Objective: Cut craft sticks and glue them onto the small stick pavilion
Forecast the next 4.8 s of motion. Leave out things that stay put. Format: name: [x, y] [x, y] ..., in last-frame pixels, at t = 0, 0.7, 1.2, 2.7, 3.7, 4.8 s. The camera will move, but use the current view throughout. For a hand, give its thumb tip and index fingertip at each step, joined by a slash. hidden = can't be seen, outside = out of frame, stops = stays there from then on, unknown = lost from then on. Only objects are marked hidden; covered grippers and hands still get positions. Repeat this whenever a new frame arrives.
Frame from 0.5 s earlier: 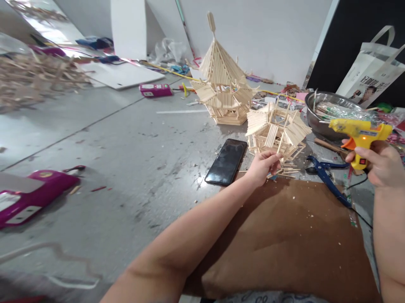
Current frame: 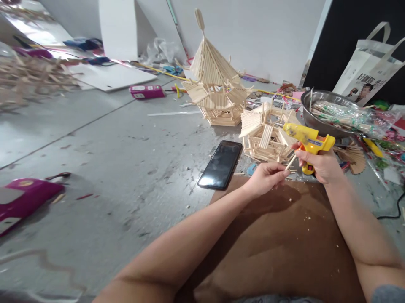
yellow hot glue gun: [310, 140] [312, 146] [301, 147] [307, 145] [320, 146] [320, 146]
thin wooden craft stick: [291, 162] [282, 155] [280, 153] stops
left hand: [291, 174]/[287, 178] [284, 167]/[284, 178] [283, 166]/[283, 177] [281, 164]/[283, 174] [280, 162]/[280, 175] [280, 161]/[279, 173]
right hand: [296, 153]/[297, 147] [302, 156]/[303, 157] [291, 158]/[301, 164] [298, 156]/[303, 159] [313, 152]/[316, 157] [311, 154]/[316, 158]

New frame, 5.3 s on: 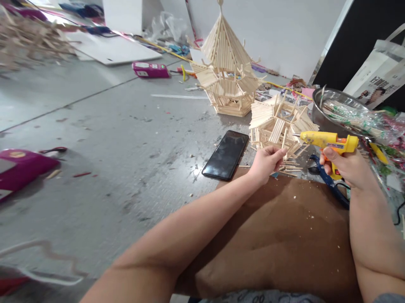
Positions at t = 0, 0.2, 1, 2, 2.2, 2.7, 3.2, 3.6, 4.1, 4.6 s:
yellow hot glue gun: [330, 144] [325, 143] [316, 140] [312, 139] [312, 139] [312, 138] [314, 137] [328, 136] [358, 138] [360, 137]
left hand: [289, 148]/[281, 159] [288, 145]/[280, 155] [286, 141]/[278, 152] [285, 141]/[278, 151] [285, 142]/[278, 151] [285, 141]/[278, 151] [285, 141]/[278, 150] [288, 156]/[282, 164] [273, 167]/[271, 169] [260, 174]/[259, 177]
right hand: [323, 149]/[324, 156] [318, 148]/[320, 154] [308, 147]/[309, 156] [303, 145]/[305, 156] [303, 145]/[305, 156] [303, 144]/[304, 155] [304, 144]/[305, 152] [319, 142]/[316, 149] [354, 142]/[344, 145] [354, 142]/[345, 146]

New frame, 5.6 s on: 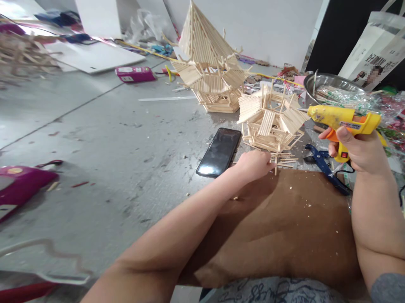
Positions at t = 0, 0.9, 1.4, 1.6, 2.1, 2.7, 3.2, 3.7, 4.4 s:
yellow hot glue gun: [344, 122] [344, 123] [342, 123] [342, 122] [341, 122] [336, 125] [334, 126] [332, 126] [340, 124]
thin wooden craft stick: hidden hidden hidden [277, 147] [281, 140] [274, 129] [274, 127] [273, 126] [268, 153]
thin wooden craft stick: [276, 166] [284, 171] stops
left hand: [274, 165]/[266, 167] [264, 155]/[261, 159] [267, 157]/[266, 160] [275, 158]/[274, 158] [279, 147]/[278, 152] [275, 137]/[276, 142] [275, 135]/[273, 140] [275, 136]/[273, 139] [266, 157]/[264, 158]
right hand: [336, 129]/[331, 134] [336, 129]/[330, 135] [334, 130]/[329, 138] [335, 130]/[330, 136] [333, 131]/[328, 136] [330, 131]/[325, 138] [327, 132]/[322, 137] [325, 134]/[318, 140] [332, 131]/[328, 136]

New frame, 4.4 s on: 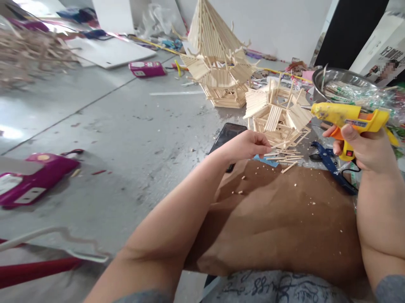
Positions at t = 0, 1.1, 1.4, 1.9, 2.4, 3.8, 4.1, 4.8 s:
yellow hot glue gun: [350, 120] [358, 120] [359, 119] [361, 119] [354, 121] [333, 123] [337, 121] [342, 119]
thin wooden craft stick: [273, 148] [291, 188] stops
thin wooden craft stick: hidden hidden hidden hidden hidden [305, 146] [305, 149] [290, 130]
left hand: [271, 152]/[269, 154] [252, 143]/[251, 143] [254, 148]/[251, 147] [254, 150]/[254, 151] [274, 154]/[277, 155] [301, 158]/[293, 164] [301, 160]/[294, 165] [293, 145]/[289, 152]
right hand: [340, 127]/[336, 133] [348, 128]/[343, 131] [347, 127]/[342, 131] [350, 127]/[344, 132] [344, 128]/[338, 134] [310, 139]/[317, 132] [310, 136]/[318, 127] [315, 130]/[322, 122]

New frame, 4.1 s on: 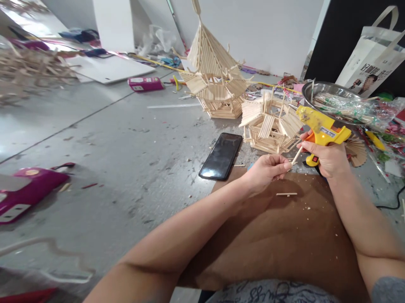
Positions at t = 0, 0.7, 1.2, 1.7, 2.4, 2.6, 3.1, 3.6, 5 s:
thin wooden craft stick: [297, 156] [283, 139] [273, 130] [274, 129] [273, 129] [273, 128] [274, 133] [278, 138] [278, 137]
left hand: [293, 166]/[287, 171] [286, 152]/[282, 159] [274, 138]/[275, 144] [275, 138]/[274, 144] [275, 139]/[268, 145] [276, 139]/[269, 145] [274, 143]/[275, 149] [278, 148]/[279, 154] [278, 147]/[279, 153]
right hand: [300, 143]/[308, 135] [305, 137]/[311, 130] [305, 139]/[311, 133] [305, 138]/[311, 133] [305, 139]/[311, 133] [304, 139]/[310, 133] [310, 137]/[312, 133] [321, 138]/[321, 143] [314, 143]/[320, 149]

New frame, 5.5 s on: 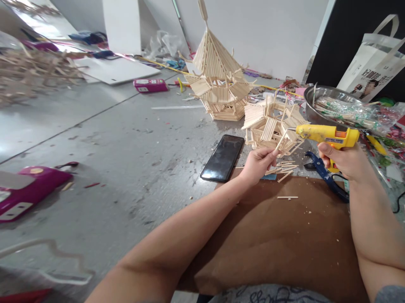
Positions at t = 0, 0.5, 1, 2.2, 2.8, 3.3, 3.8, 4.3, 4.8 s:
yellow hot glue gun: [329, 137] [320, 141] [304, 141] [300, 140] [301, 141] [301, 140] [311, 137] [305, 139] [302, 137]
thin wooden craft stick: [281, 140] [279, 139] [271, 133] [271, 133] [272, 132] [272, 132] [276, 132] stops
left hand: [280, 152]/[281, 156] [279, 150]/[281, 154] [271, 144]/[270, 150] [270, 143]/[269, 150] [270, 143]/[270, 149] [271, 144]/[270, 150] [276, 144]/[273, 150] stops
right hand: [317, 145]/[321, 150] [309, 154]/[316, 152] [295, 151]/[303, 152] [291, 150]/[299, 150] [292, 150]/[300, 150] [291, 149]/[299, 150] [300, 144]/[309, 152] [293, 147]/[304, 153] [291, 144]/[300, 145]

